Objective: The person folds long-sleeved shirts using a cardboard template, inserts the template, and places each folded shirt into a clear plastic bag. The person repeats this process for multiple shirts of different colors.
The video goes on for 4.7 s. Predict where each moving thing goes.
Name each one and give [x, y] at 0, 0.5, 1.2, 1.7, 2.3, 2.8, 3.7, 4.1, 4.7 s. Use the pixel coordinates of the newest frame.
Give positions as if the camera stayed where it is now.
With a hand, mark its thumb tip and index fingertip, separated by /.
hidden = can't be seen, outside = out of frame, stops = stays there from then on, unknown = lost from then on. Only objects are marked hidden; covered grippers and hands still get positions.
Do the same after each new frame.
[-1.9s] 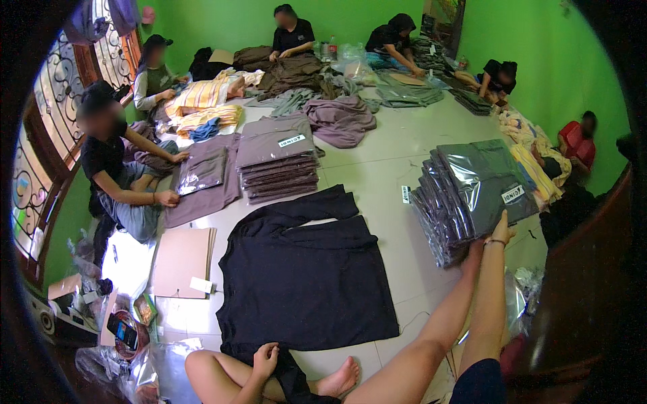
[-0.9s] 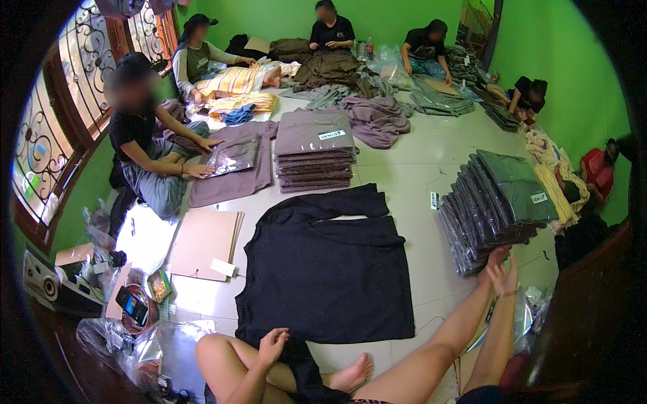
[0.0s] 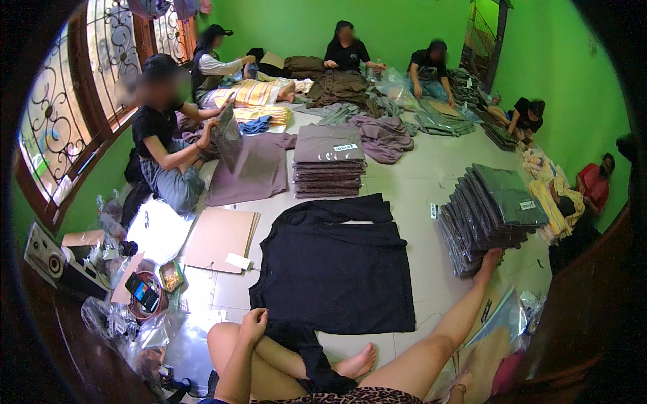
brown cardboard template: [483, 366] [473, 372] [361, 255] [315, 285] [304, 274] [304, 276] [307, 272] [309, 273] hidden
left hand: [265, 313]/[265, 311] [271, 306]/[272, 316] [256, 289]/[264, 287] [308, 287]/[300, 273] [301, 280]/[294, 267] [312, 294]/[312, 287] [325, 298]/[310, 275] [311, 309]/[300, 282] unknown
right hand: [496, 247]/[491, 248] [496, 258]/[494, 257] [327, 284]/[323, 266] [345, 305]/[363, 294] [330, 301]/[340, 282] [321, 310]/[322, 304] [475, 317]/[472, 316] [395, 324]/[387, 325] [318, 348]/[314, 353]

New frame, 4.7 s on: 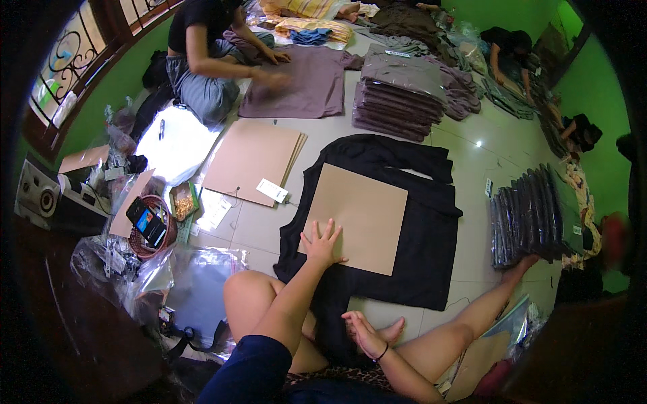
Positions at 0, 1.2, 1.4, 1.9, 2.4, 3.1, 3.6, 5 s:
black long-sleeved shirt: [417, 232] [416, 235] [415, 234] [415, 237] [414, 237] [352, 247] [353, 263] [354, 238]
brown cardboard template: hidden [351, 222] [350, 223] [351, 223] [352, 223] [393, 223] stops
right hand: [352, 316]/[343, 319] [357, 353]/[362, 347] [361, 346]/[367, 342] [359, 344]/[362, 337] [364, 343]/[356, 344] [393, 278]/[409, 251] [441, 271]/[440, 270] [433, 228]/[440, 227]

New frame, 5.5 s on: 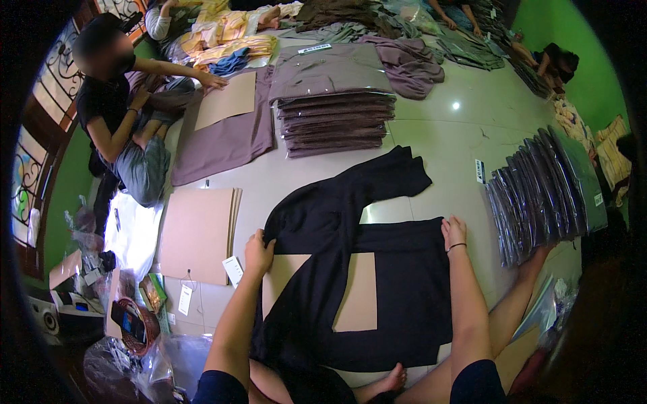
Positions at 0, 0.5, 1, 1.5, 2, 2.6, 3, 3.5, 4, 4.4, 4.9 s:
black long-sleeved shirt: [334, 283] [334, 277] [330, 278] [340, 270] [356, 307] [360, 304] [380, 271] [385, 283] [342, 249] [375, 291] [345, 273]
left hand: [274, 241]/[264, 236] [285, 253]/[288, 241] [305, 287]/[292, 275] [305, 281]/[296, 268] [285, 328]/[284, 319] [297, 326]/[289, 321] [275, 233]/[266, 226] [260, 250]/[258, 244] [284, 278]/[283, 266] [281, 236]/[278, 230] [285, 295]/[285, 281]
right hand: [450, 215]/[453, 213] [443, 220]/[444, 218] [396, 228]/[398, 227] [397, 213]/[392, 218] [449, 281]/[434, 273] [448, 291]/[447, 279] [428, 234]/[426, 226] [449, 252]/[451, 246] [352, 248]/[349, 239] [363, 250]/[363, 240] [386, 281]/[383, 269]

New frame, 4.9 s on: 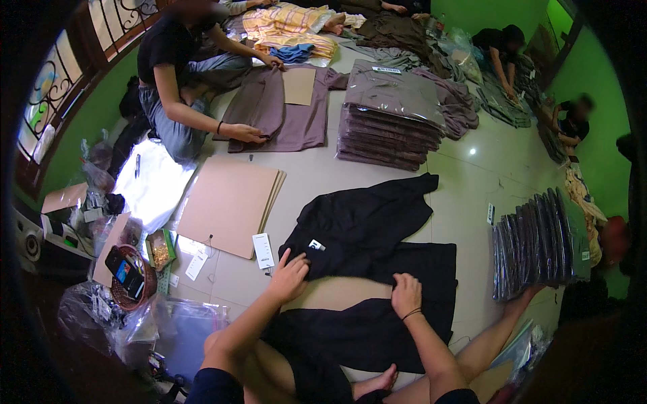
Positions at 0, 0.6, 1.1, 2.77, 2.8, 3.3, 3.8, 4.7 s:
black long-sleeved shirt: [364, 273] [363, 275] [368, 291] [343, 285] [343, 286] [349, 296] [377, 303] [383, 305]
left hand: [303, 281]/[308, 268] [310, 282]/[313, 276] [320, 270]/[316, 262] [326, 286]/[328, 288] [326, 286]/[328, 287] [312, 299]/[303, 288] [373, 280]/[378, 268] [392, 291]/[395, 281]
right hand: [397, 288]/[396, 277] [350, 255]/[337, 245] [427, 323]/[428, 315] [351, 277]/[357, 276] [350, 280]/[355, 278] [369, 308]/[372, 307] [439, 289]/[442, 278] [439, 332]/[458, 320]

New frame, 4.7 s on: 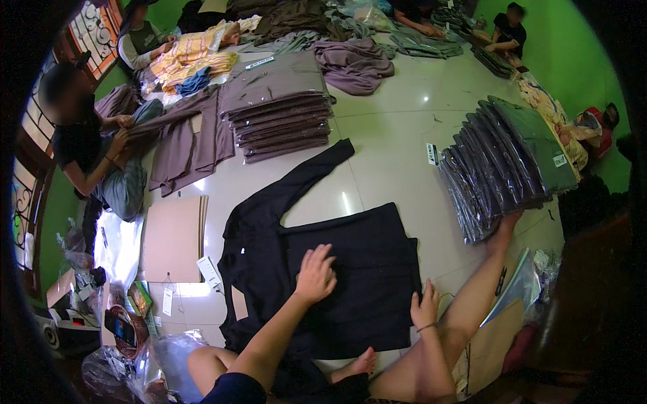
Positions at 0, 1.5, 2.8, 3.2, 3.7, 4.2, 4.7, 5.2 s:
black long-sleeved shirt: [334, 288] [284, 288] [270, 298] [266, 305] [308, 363] [343, 389] [331, 395] [288, 388]
left hand: [334, 272]/[333, 262] [288, 338]/[282, 342] [284, 331]/[285, 336] [283, 330]/[285, 332] [245, 370]/[221, 352] [276, 388]/[264, 359] outside/[291, 400] [275, 388]/[281, 365]
right hand: [413, 297]/[431, 279] [290, 285]/[289, 272] [303, 335]/[282, 321] [295, 341]/[277, 320] [330, 376]/[332, 373] [372, 389]/[360, 395] [350, 390]/[337, 379] [333, 392]/[319, 373]

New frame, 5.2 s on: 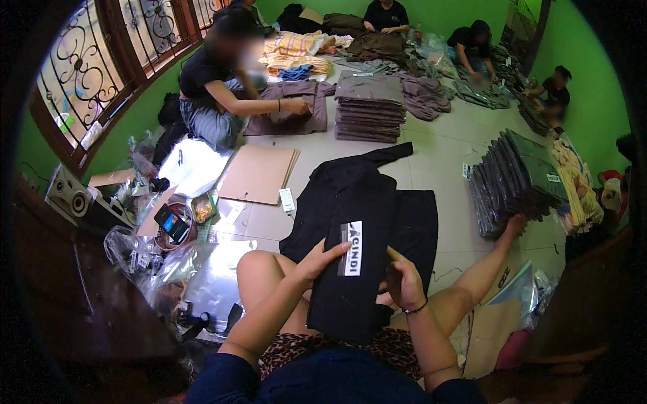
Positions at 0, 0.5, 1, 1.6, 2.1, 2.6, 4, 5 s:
black long-sleeved shirt: [352, 258] [333, 276] [335, 266] [356, 250] [303, 270] [276, 289] [299, 273] [298, 290]
clear plastic bag: hidden hidden hidden hidden [211, 284] [216, 285] [221, 282] [221, 269]
left hand: [349, 244]/[349, 244] [323, 242]/[323, 239] [334, 268]/[337, 258] [291, 236]/[316, 234] [282, 272]/[277, 263] [244, 280]/[240, 284] [276, 294]/[260, 275] [250, 248]/[245, 228]
right hand: [387, 260]/[379, 248] [378, 265]/[369, 251] [395, 260]/[385, 250] [381, 275]/[387, 251] [310, 298]/[313, 277] [289, 311]/[288, 293] [324, 291]/[316, 270] [302, 297]/[291, 276]

